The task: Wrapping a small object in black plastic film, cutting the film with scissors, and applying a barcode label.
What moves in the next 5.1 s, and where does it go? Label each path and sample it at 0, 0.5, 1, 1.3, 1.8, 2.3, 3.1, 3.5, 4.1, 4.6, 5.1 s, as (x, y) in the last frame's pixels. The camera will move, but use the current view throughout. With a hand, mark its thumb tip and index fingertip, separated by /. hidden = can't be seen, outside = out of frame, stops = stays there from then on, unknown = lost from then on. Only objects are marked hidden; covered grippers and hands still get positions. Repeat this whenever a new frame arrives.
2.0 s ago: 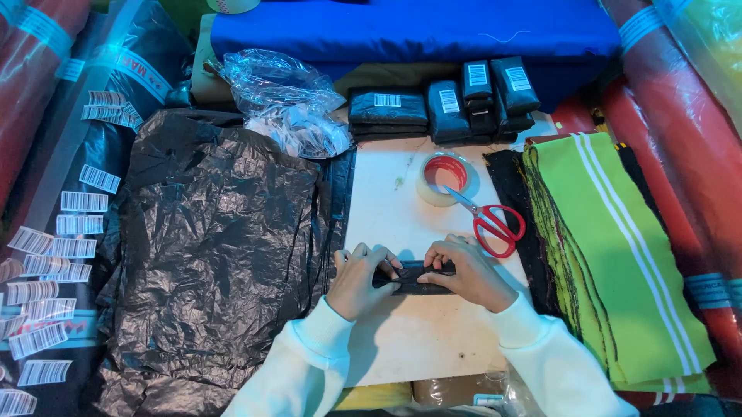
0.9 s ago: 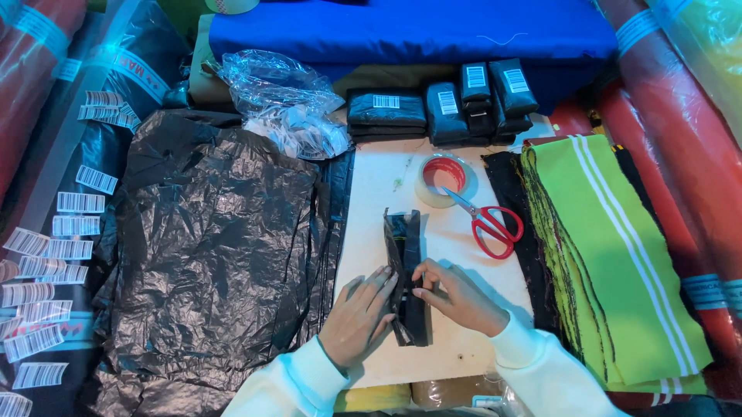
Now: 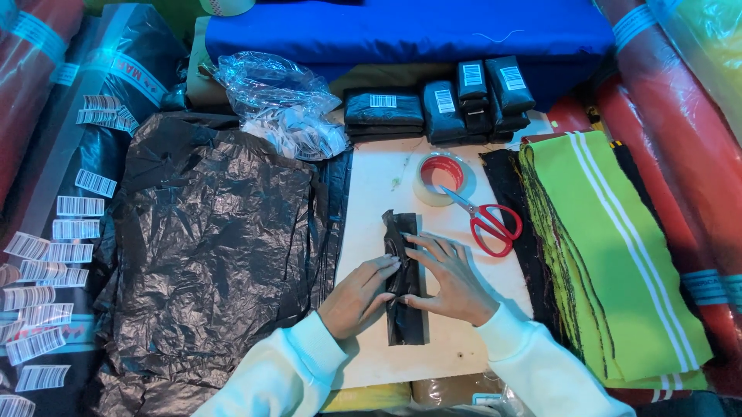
left hand: (393, 295)/(399, 265) (407, 309)/(409, 267) (410, 309)/(406, 259) (409, 309)/(404, 256) (414, 306)/(406, 253) (414, 317)/(404, 244) (410, 315)/(403, 241) stops
right hand: (403, 298)/(401, 257) (405, 296)/(402, 252) (406, 296)/(410, 242) (413, 281)/(409, 249) (409, 282)/(409, 244) (407, 284)/(406, 242) (480, 150)/(476, 153) (462, 154)/(465, 153) (414, 281)/(414, 284) (412, 291)/(412, 296) (412, 298)/(414, 295)

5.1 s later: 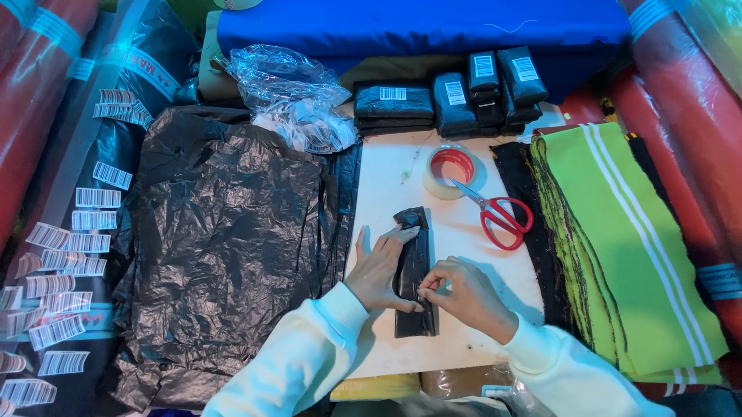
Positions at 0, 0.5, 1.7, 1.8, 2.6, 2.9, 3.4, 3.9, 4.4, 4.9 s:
red-handled scissors: (489, 208) (489, 208) (484, 208) (485, 208) (432, 181) (463, 170) (519, 183) (498, 174) stops
right hand: (423, 292)/(425, 289) (420, 289)/(418, 294) (498, 225)/(501, 208) (498, 230)/(501, 199) (436, 195)/(434, 169) (456, 179)/(465, 156) (505, 182)/(516, 185) (492, 176)/(496, 178) (490, 179)/(495, 175) (489, 183)/(494, 175)

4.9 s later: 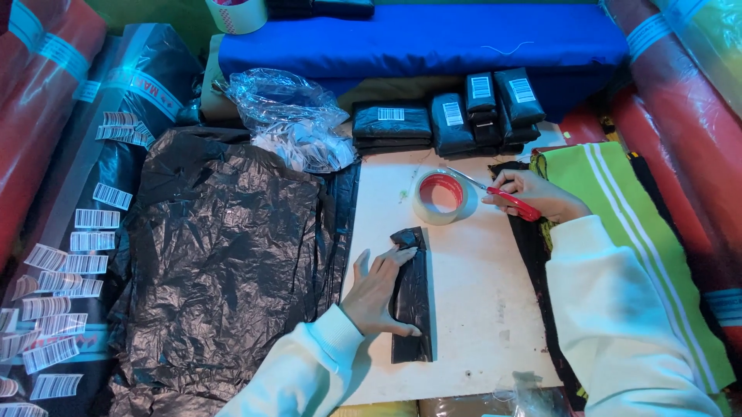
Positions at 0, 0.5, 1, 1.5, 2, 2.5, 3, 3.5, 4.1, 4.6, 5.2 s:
small package wrapped in black plastic: (410, 295) (409, 295) (410, 295) (409, 295) (408, 295) (408, 295) (408, 294) (408, 295) (407, 294) (408, 294) (388, 277)
red-handled scissors: (494, 193) (492, 189) (480, 224) stops
left hand: (418, 332)/(411, 257) (419, 333)/(412, 256) (417, 333)/(411, 256) (415, 333)/(409, 255) (414, 332)/(408, 253) (415, 331)/(407, 249) (413, 331)/(406, 245) (413, 331)/(407, 247) (414, 333)/(407, 246) (421, 333)/(410, 250) (384, 314)/(383, 306)
right hand: (485, 203)/(491, 194) (491, 202)/(495, 183) (486, 236)/(487, 219) (459, 184)/(460, 195) (460, 195)/(454, 200) (422, 262)/(418, 270) (413, 267)/(412, 265) (417, 270)/(417, 253) (414, 254)/(412, 260) (420, 265)/(418, 254) (432, 280)/(427, 265)

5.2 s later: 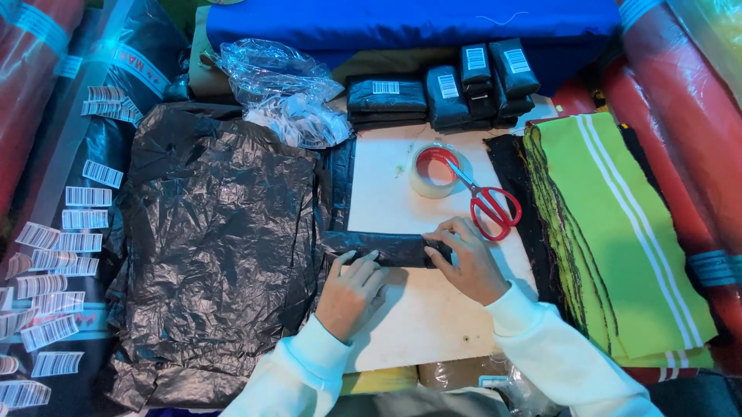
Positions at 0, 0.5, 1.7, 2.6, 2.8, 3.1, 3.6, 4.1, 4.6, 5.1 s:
left hand: (385, 284)/(384, 276) (406, 256)/(383, 217) (430, 262)/(424, 255) (423, 254)/(417, 244) (424, 255)/(422, 246) (424, 253)/(422, 242) (419, 245)/(416, 237) (421, 250)/(423, 239) stops
right hand: (430, 250)/(426, 236) (408, 288)/(423, 235) (453, 264)/(449, 227) (430, 231)/(427, 216) (434, 236)/(433, 229) (433, 234)/(434, 225) (437, 243)/(438, 240) (437, 248)/(441, 248) (441, 242)/(432, 243) (446, 243)/(439, 248)

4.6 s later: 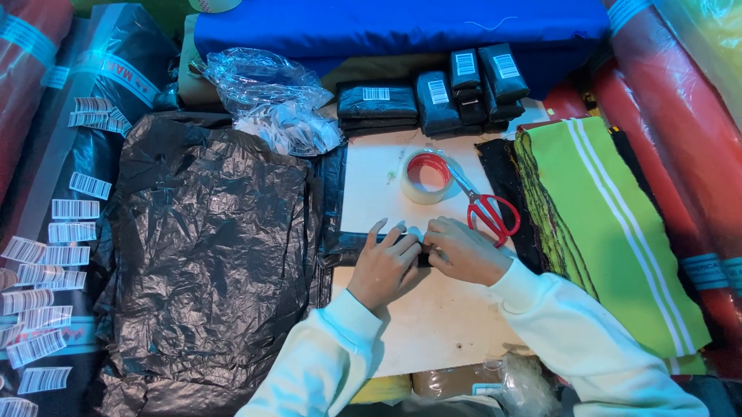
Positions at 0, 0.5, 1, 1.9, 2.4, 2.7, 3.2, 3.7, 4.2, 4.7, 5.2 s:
small package wrapped in black plastic: (383, 249) (383, 250) (383, 250) (382, 250) (377, 223) (381, 211) (383, 206) (379, 207) (379, 206) (383, 211) (394, 230)
left hand: (417, 258)/(415, 253) (417, 259)/(416, 252) (420, 264)/(418, 255) (422, 258)/(421, 250) (404, 265)/(410, 250) (389, 252)/(399, 245) (394, 270)/(394, 265) (393, 265)/(397, 263) (403, 258)/(400, 259) (398, 255)/(396, 255) (397, 246)/(398, 249)
right hand: (434, 250)/(426, 251) (440, 251)/(433, 255) (432, 267)/(425, 259) (434, 253)/(427, 244) (421, 267)/(421, 258) (411, 260)/(415, 253) (404, 256)/(404, 253) (421, 252)/(409, 250) (411, 259)/(411, 256) (407, 253)/(408, 247) (410, 254)/(411, 242)

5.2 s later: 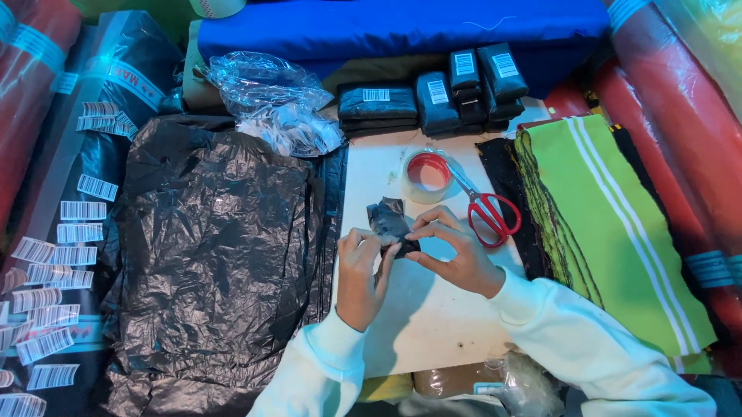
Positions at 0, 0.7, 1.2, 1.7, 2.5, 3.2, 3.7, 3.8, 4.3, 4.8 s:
small package wrapped in black plastic: (392, 228) (394, 238) (395, 241) (398, 241) (396, 239) (396, 237) (394, 239) (393, 241) stops
left hand: (395, 244)/(396, 247) (396, 241)/(392, 221) (396, 259)/(398, 222) (395, 251)/(394, 215) (392, 243)/(392, 202) (385, 233)/(372, 195) (380, 240)/(375, 208) (380, 234)/(383, 216) (386, 249)/(387, 250) (381, 246)/(382, 255)
right hand: (408, 252)/(409, 240) (410, 247)/(402, 237) (406, 245)/(404, 246) (410, 242)/(412, 253) (405, 245)/(408, 243) (401, 224)/(403, 230) (401, 234)/(402, 239) (399, 238)/(401, 242) (396, 244)/(400, 249) (394, 250)/(396, 239)

